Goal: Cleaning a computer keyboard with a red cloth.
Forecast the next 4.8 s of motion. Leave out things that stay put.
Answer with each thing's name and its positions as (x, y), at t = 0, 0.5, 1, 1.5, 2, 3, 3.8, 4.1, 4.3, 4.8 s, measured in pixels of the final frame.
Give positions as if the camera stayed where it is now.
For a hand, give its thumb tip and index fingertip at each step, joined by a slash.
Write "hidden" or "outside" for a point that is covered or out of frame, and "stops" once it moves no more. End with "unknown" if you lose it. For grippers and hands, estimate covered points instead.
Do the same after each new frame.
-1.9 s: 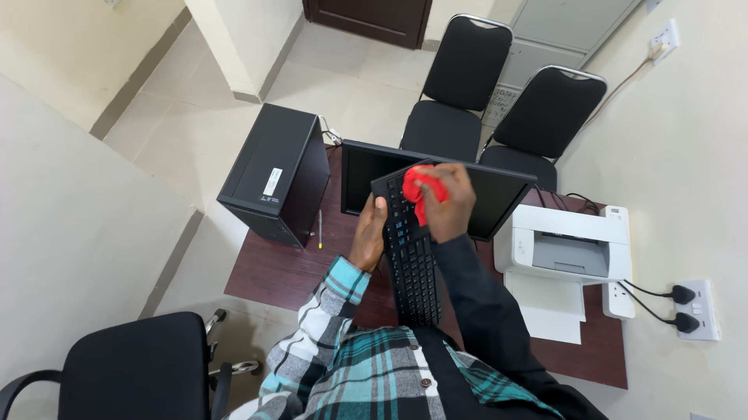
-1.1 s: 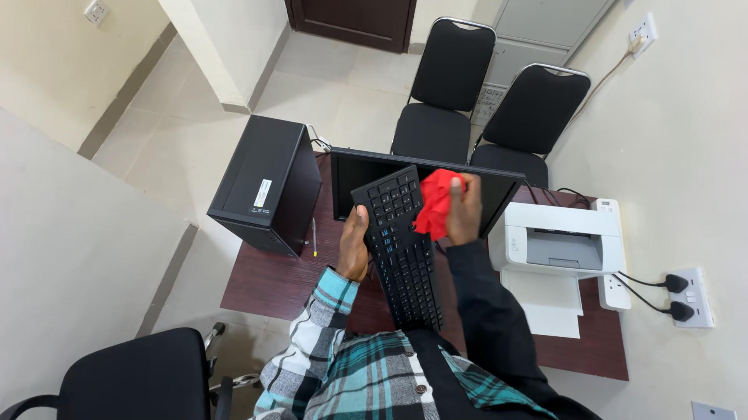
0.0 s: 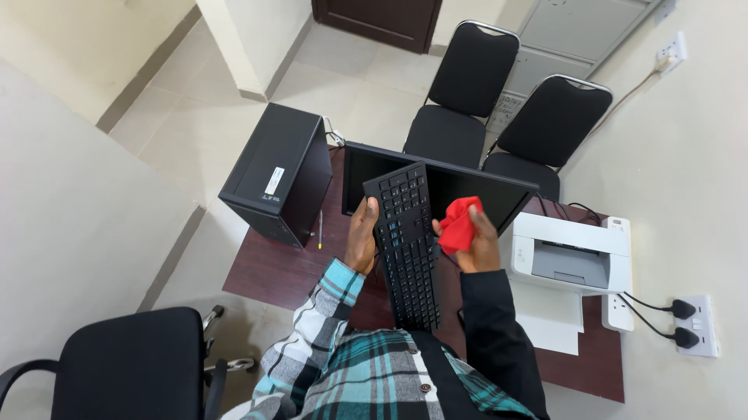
red cloth: (458, 224) (433, 189) (392, 201) (405, 192) (434, 183) (432, 186) (452, 195) (443, 204) (443, 204) (436, 191)
left hand: (370, 200)/(392, 191) (377, 203)/(398, 198) (377, 205)/(396, 195) (378, 207)/(399, 201) (368, 208)/(392, 204) (403, 220)/(409, 214) (400, 216)/(406, 213) (392, 206)/(402, 215) (394, 210)/(407, 218) (393, 203)/(400, 196)
right hand: (470, 209)/(457, 204) (423, 183)/(434, 178) (395, 208)/(388, 193) (417, 199)/(410, 183) (437, 191)/(427, 175) (437, 193)/(429, 177) (443, 188)/(451, 180) (428, 194)/(439, 186) (430, 190)/(441, 185) (427, 185)/(434, 176)

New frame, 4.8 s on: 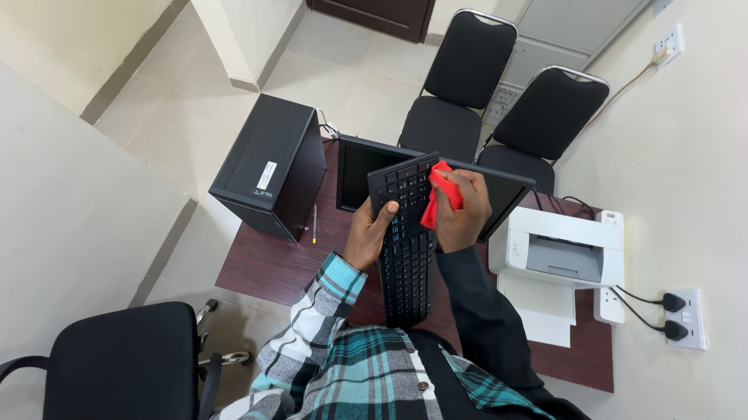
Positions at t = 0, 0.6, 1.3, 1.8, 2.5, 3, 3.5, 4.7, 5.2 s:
red cloth: (441, 190) (434, 188) (416, 191) (425, 198) (420, 200) (406, 205) (404, 206) (435, 201) (418, 208)
left hand: (396, 201)/(403, 194) (407, 210)/(398, 193) (413, 221)/(398, 193) stops
right hand: (432, 184)/(439, 175) (426, 186)/(430, 177) (414, 191)/(413, 180) (421, 191)/(419, 183) (415, 200)/(413, 191) (410, 207)/(407, 195) (403, 207)/(400, 197) (431, 195)/(430, 187) (422, 203)/(419, 194)

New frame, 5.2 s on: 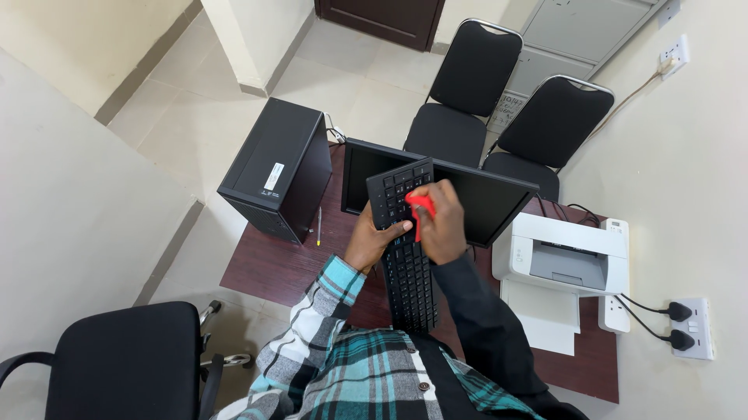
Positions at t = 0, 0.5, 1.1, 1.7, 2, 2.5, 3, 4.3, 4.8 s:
red cloth: (420, 209) (420, 209) (405, 211) (405, 214) (413, 213) (416, 214) (425, 218) (431, 222) (432, 220)
right hand: (423, 204)/(420, 195) (418, 203)/(417, 196) (411, 213)/(406, 201) (408, 217)/(404, 207) (413, 216)/(410, 207) (416, 217)/(412, 209) (423, 211)/(421, 206) (428, 215)/(425, 210) (429, 214)/(426, 208)

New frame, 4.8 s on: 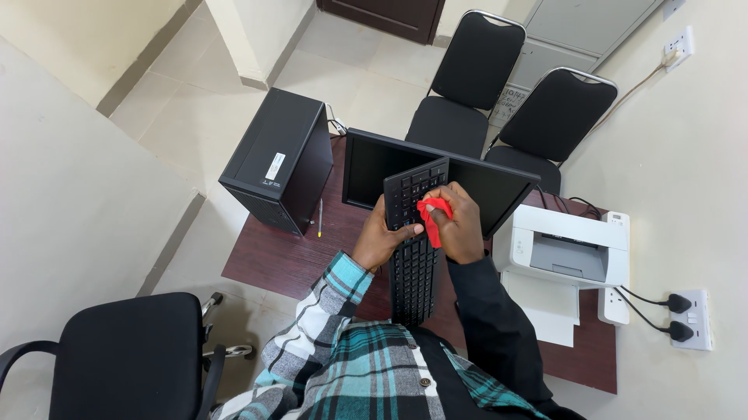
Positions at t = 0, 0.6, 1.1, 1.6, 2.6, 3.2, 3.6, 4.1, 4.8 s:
black computer keyboard: (414, 245) (414, 245) (414, 244) (412, 242) (412, 246) (407, 238) (404, 232) stops
red cloth: (434, 215) (443, 212) (437, 210) (433, 211) (421, 215) (423, 196) (424, 197) (421, 203) (408, 204)
left hand: (421, 228)/(410, 195) (422, 227)/(410, 193) (421, 226)/(410, 192) (420, 226)/(408, 193) (420, 233)/(409, 196) (398, 219)/(399, 186) (371, 187)/(395, 185) stops
right hand: (430, 208)/(428, 202) (440, 204)/(437, 200) (436, 202)/(435, 197) (430, 203)/(429, 197) (422, 209)/(419, 203) (425, 208)/(420, 188) (429, 208)/(416, 190) (420, 214)/(412, 198) (414, 213)/(400, 201)

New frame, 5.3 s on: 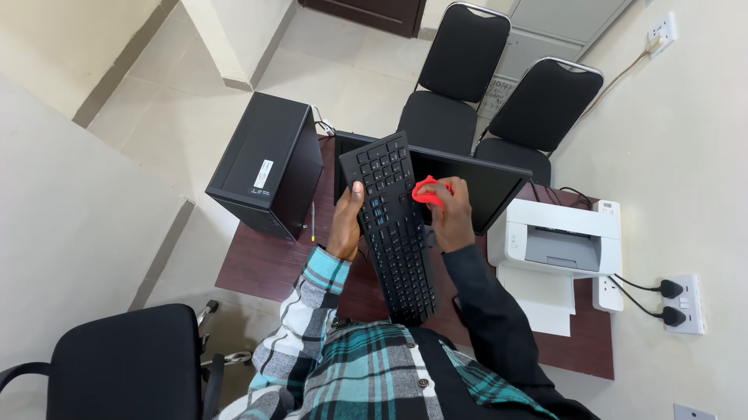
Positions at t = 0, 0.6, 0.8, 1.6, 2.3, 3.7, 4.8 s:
red cloth: (429, 191) (408, 201) (420, 186) (414, 196) (410, 201) (439, 204) (398, 213)
right hand: (431, 207)/(418, 192) (421, 207)/(406, 194) (423, 203)/(408, 187) (416, 215)/(400, 199) (412, 214)/(398, 203) (442, 213)/(433, 200) (404, 223)/(389, 212)

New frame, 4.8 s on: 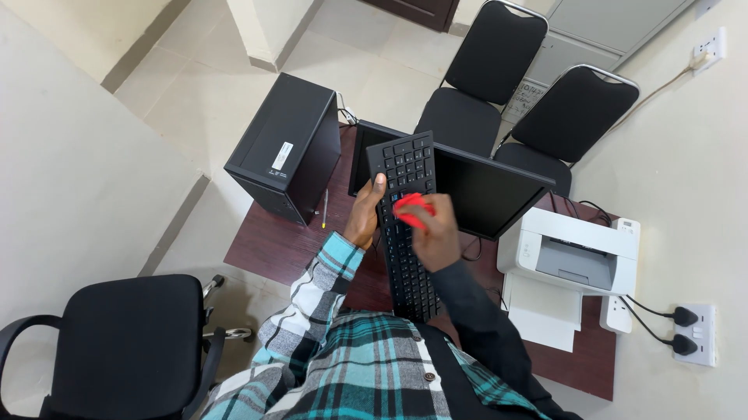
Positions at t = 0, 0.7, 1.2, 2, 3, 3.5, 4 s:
black computer keyboard: (408, 229) (401, 224) (405, 226) (402, 214) (406, 220) (410, 222) (416, 217)
red cloth: (413, 209) (436, 202) (445, 198) (434, 193) (448, 223) (447, 225) (453, 218)
left hand: (378, 175)/(399, 171) (371, 173)/(393, 173) (374, 174)/(395, 171) (370, 150)/(388, 142) (373, 157)/(389, 150) (368, 219)/(372, 225) (386, 221)/(395, 215)
right hand: (417, 219)/(403, 207) (433, 215)/(418, 202) (442, 212)/(430, 195) (428, 207)/(415, 191) (445, 214)/(444, 208) (436, 219)/(438, 211) (445, 207)/(444, 198)

